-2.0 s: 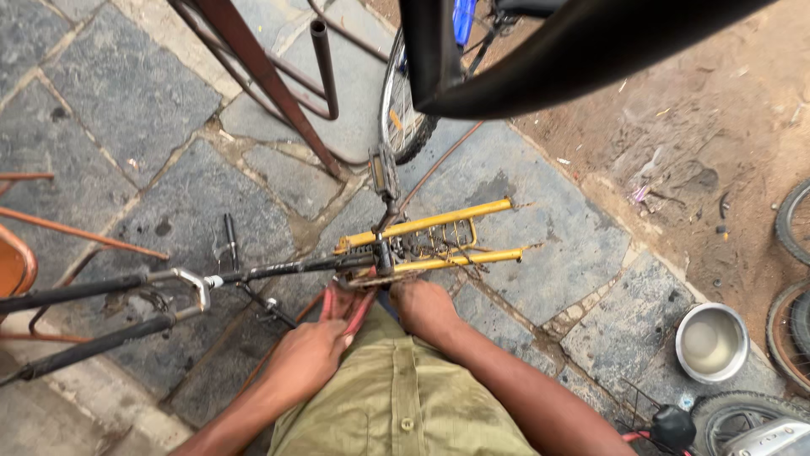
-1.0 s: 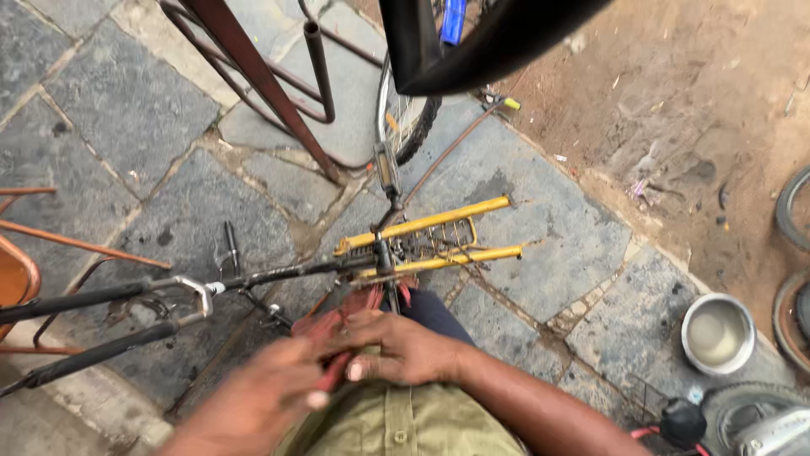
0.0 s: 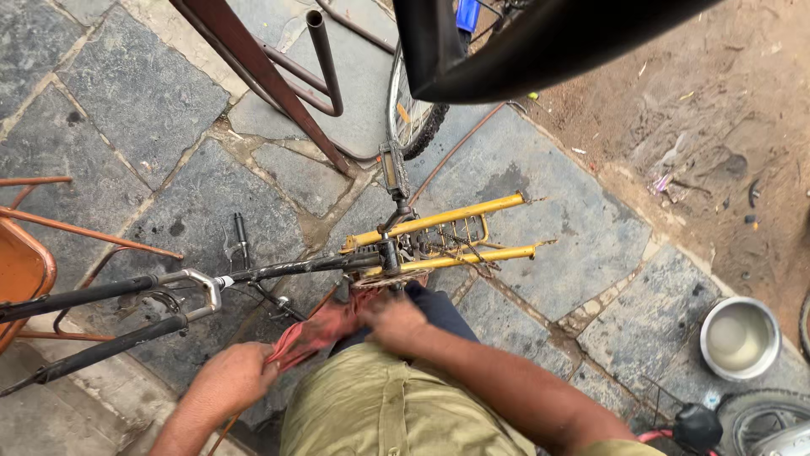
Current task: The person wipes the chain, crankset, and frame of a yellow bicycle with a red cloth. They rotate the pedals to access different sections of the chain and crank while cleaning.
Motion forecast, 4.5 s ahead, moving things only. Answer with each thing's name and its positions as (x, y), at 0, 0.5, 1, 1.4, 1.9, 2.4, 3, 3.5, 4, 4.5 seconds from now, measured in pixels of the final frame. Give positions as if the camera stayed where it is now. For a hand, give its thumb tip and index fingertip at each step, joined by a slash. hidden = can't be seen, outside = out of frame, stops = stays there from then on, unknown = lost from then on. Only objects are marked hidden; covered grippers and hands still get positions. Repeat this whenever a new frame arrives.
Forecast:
red cloth: (323, 327) (342, 318) (385, 300) (384, 294) (398, 298) (410, 304) (316, 262) (451, 240) (440, 272) (448, 268)
left hand: (276, 363)/(272, 355) (354, 367)/(363, 356) (312, 319)/(332, 305) (336, 305)/(341, 286) (368, 314)/(364, 294) (370, 314)/(374, 299) (208, 245)/(219, 240) (359, 275)/(366, 271) (350, 285)/(356, 279) (352, 276)/(353, 272)
right hand: (371, 340)/(359, 313) (374, 354)/(347, 330) (440, 278)/(428, 269) (442, 288)/(428, 275) (442, 285)/(429, 278) (441, 296)/(430, 292) (461, 271)/(456, 273) (526, 222)/(519, 219) (512, 256)/(519, 259) (521, 247)/(530, 251)

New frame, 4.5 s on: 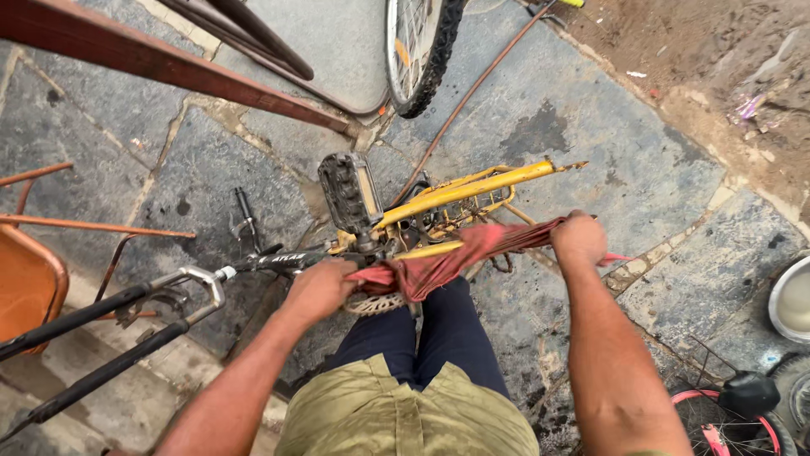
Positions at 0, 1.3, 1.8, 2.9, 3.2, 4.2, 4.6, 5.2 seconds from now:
red cloth: (449, 257) (329, 317) (357, 280) (393, 289) (384, 299) (349, 340) (318, 334) (342, 329)
left hand: (338, 279)/(341, 272) (348, 379)/(349, 334) (338, 303)/(339, 282) (371, 299)/(367, 284) (365, 316)/(362, 300) (323, 347)/(314, 340) (302, 347)/(308, 322) (293, 363)/(300, 351)
right hand: (543, 220)/(555, 222) (340, 371)/(334, 350) (404, 248)/(418, 242) (396, 259)/(389, 243) (384, 317)/(390, 303) (362, 335)/(372, 330) (367, 344)/(371, 342) (374, 323)/(382, 319)

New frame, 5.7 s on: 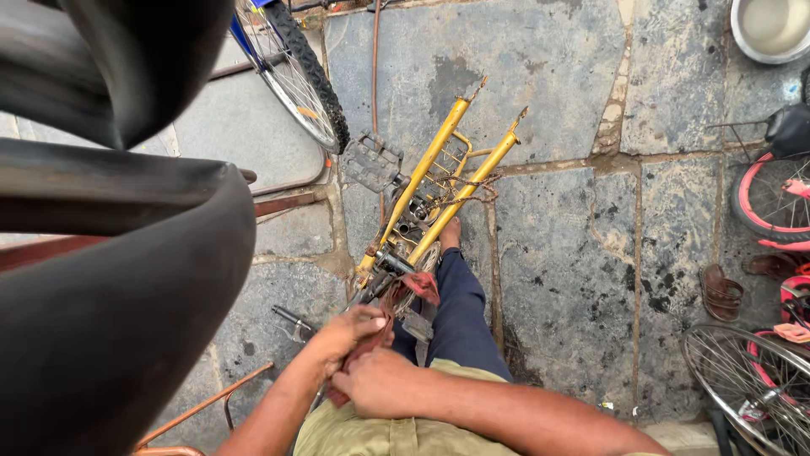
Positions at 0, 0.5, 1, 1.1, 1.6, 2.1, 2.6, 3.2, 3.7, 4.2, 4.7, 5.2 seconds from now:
red cloth: (380, 323) (388, 283) (372, 295) (378, 280) (379, 283) (375, 269) (369, 272) (356, 273) (358, 277) (347, 272) (312, 255) (288, 291)
left hand: (379, 321)/(381, 312) (377, 314)/(390, 267) (357, 323)/(352, 295) (370, 304)/(371, 276) (371, 295)/(376, 275) (358, 294)/(367, 269) (355, 279)/(364, 252) (330, 301)/(336, 273) (335, 298)/(342, 273) (293, 327)/(298, 292) (267, 317)/(267, 298) (274, 350)/(265, 333)
right hand: (359, 392)/(349, 382) (420, 276)/(413, 267) (433, 252)/(427, 245) (413, 284)/(412, 279) (390, 317)/(391, 315) (371, 364)/(378, 363) (372, 351)/(371, 350) (388, 332)/(393, 335) (396, 313)/(401, 312) (451, 217)/(449, 202) (349, 194)/(337, 188) (319, 208)/(309, 205)

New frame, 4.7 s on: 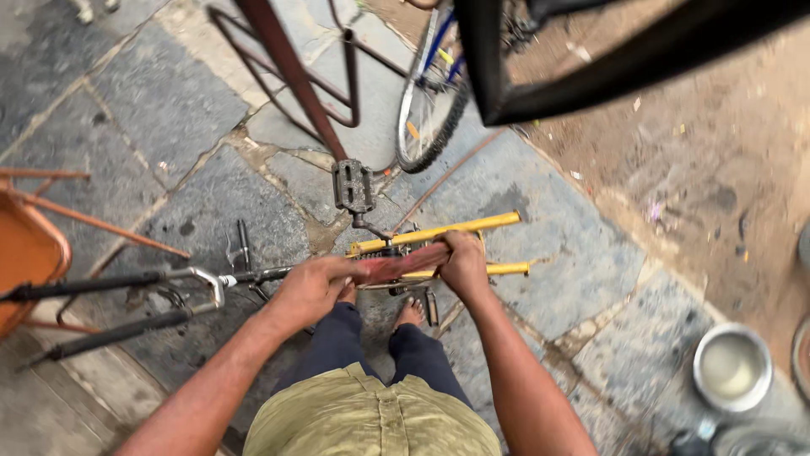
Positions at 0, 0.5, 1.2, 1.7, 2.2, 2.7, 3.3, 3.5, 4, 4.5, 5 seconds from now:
red cloth: (399, 266) (335, 267) (399, 275) (460, 278) (462, 290) (436, 271) (465, 251) (468, 248) (482, 244) (489, 243) (493, 239)
left hand: (352, 280)/(366, 269) (271, 295)/(278, 277) (393, 308)/(395, 294) (463, 305)/(462, 297) (456, 293)/(454, 283) (400, 293)/(398, 288) (450, 270)/(450, 272) (447, 254)/(446, 255) (441, 261)/(435, 249) (447, 268)/(438, 261) (456, 269)/(447, 265)
right hand: (442, 250)/(440, 240) (425, 241)/(417, 232) (431, 240)/(425, 237) (465, 257)/(471, 260) (455, 283)/(446, 276) (452, 258)/(453, 266) (485, 239)/(474, 237) (505, 231)/(501, 231) (515, 230)/(517, 230) (529, 228)/(531, 222) (526, 220)/(523, 225)

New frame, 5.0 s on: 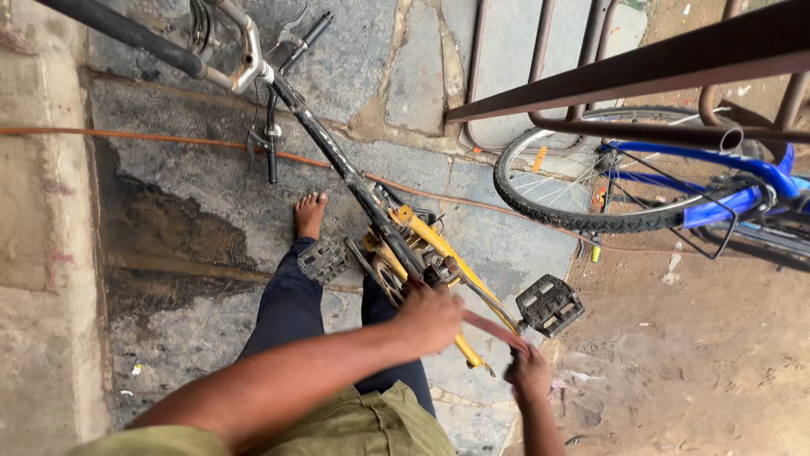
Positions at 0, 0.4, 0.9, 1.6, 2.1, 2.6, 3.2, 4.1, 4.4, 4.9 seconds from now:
red cloth: (491, 328) (484, 332) (501, 363) (442, 304) (453, 291) (464, 300) (466, 311) (476, 339) (441, 300) (452, 294)
bicycle crankset with pedals: (396, 279) (396, 279) (396, 279) (432, 300) (440, 290) (468, 298) (433, 305) (443, 297) (435, 296) (448, 296)
left hand: (451, 321)/(446, 305) (456, 309)/(461, 286) (352, 273)/(342, 226) (351, 286)/(335, 224) (336, 281)/(322, 224) (365, 385)/(359, 325) (458, 429)/(445, 387) (340, 278)/(312, 219) (331, 275)/(312, 225) (318, 281)/(311, 237)
right hand: (518, 337)/(509, 333) (475, 297)/(470, 293) (522, 370)/(523, 355) (432, 317)/(426, 303) (448, 319)/(429, 305) (456, 330)/(444, 327) (475, 344)/(457, 333) (503, 360)/(506, 360) (445, 300)/(436, 285) (451, 330)/(433, 316)

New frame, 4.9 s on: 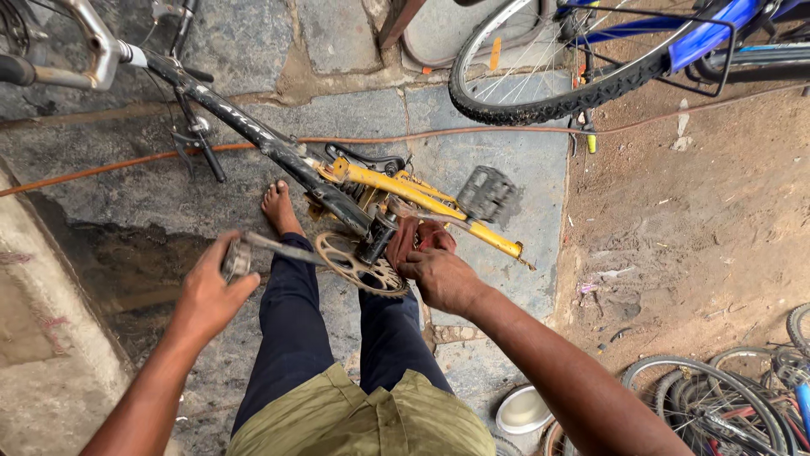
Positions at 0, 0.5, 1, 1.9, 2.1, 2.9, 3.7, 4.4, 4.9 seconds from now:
red cloth: (418, 243) (412, 263) (416, 265) (423, 303) (523, 279) (430, 270) (426, 254) (418, 265) (429, 268)
left hand: (253, 276)/(232, 229) (427, 398)/(414, 362) (280, 264)/(259, 228) (264, 278)/(225, 230) (274, 299)/(227, 246) (267, 294)/(227, 243) (276, 288)/(238, 240) stops
right hand: (426, 283)/(403, 273) (417, 299)/(417, 297) (425, 298)/(412, 287) (456, 316)/(428, 308) (561, 294)/(561, 308) (457, 285)/(444, 283) (402, 260)/(398, 261) (420, 300)/(409, 282) (453, 277)/(442, 272)

